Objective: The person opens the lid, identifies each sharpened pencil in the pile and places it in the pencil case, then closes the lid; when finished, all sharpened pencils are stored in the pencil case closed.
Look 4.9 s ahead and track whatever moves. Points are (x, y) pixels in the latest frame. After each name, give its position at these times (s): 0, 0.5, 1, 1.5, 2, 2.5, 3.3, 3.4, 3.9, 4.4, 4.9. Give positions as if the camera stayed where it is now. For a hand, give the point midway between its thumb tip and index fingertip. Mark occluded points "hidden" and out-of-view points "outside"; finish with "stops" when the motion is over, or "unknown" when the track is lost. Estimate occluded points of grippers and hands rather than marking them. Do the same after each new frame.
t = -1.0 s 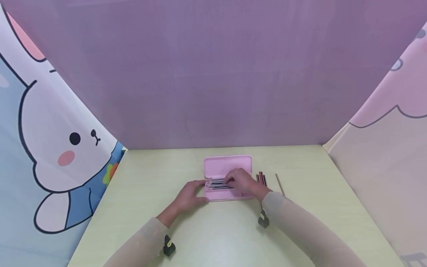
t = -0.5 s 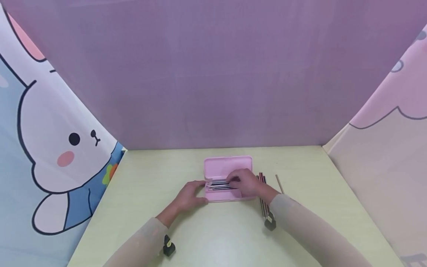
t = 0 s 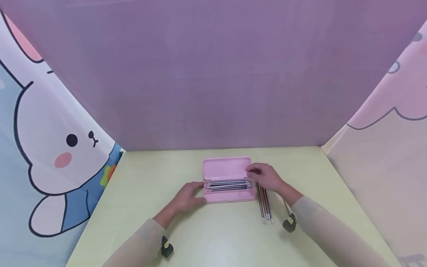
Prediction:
pink pencil case: (228, 181) (228, 181) (228, 181) (228, 182) (228, 183) (228, 186) stops
left hand: (204, 191) (202, 182) (202, 180) (202, 180) (202, 179) (198, 175) (200, 183) (200, 184) (201, 188) stops
right hand: (246, 173) (253, 171) (250, 174) (250, 173) (251, 170) (251, 172) (250, 180) (250, 182) (251, 186) stops

